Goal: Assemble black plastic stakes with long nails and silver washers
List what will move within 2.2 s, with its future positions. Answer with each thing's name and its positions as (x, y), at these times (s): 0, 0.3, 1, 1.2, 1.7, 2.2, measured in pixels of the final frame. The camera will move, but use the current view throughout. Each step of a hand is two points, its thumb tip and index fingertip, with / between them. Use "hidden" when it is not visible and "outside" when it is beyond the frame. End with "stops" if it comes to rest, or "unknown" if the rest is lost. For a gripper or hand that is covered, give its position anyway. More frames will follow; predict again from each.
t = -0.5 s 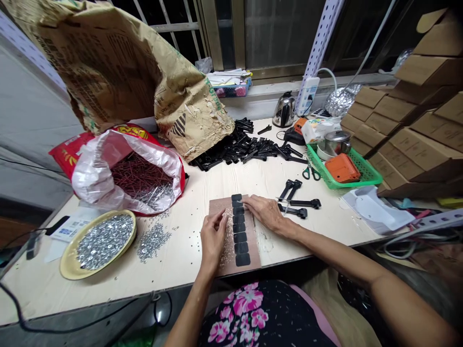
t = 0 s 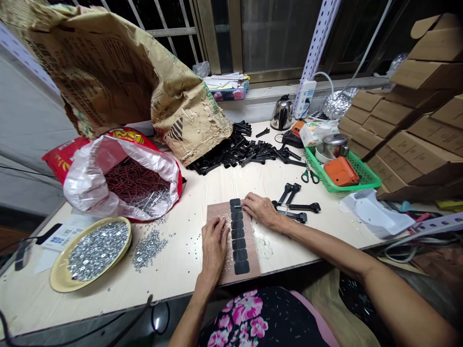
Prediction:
black plastic stake with nail and washer: (243, 205) (247, 211) (256, 226) (259, 230) (265, 217) (278, 207)
bunch of assembled black stakes: (294, 203) (294, 203) (294, 203) (294, 203) (294, 203) (295, 192)
right hand: (243, 205)/(243, 205) (249, 229)/(249, 232) (247, 226)/(249, 233) (247, 231)/(251, 235) (261, 219)/(262, 220) (281, 223)/(272, 197)

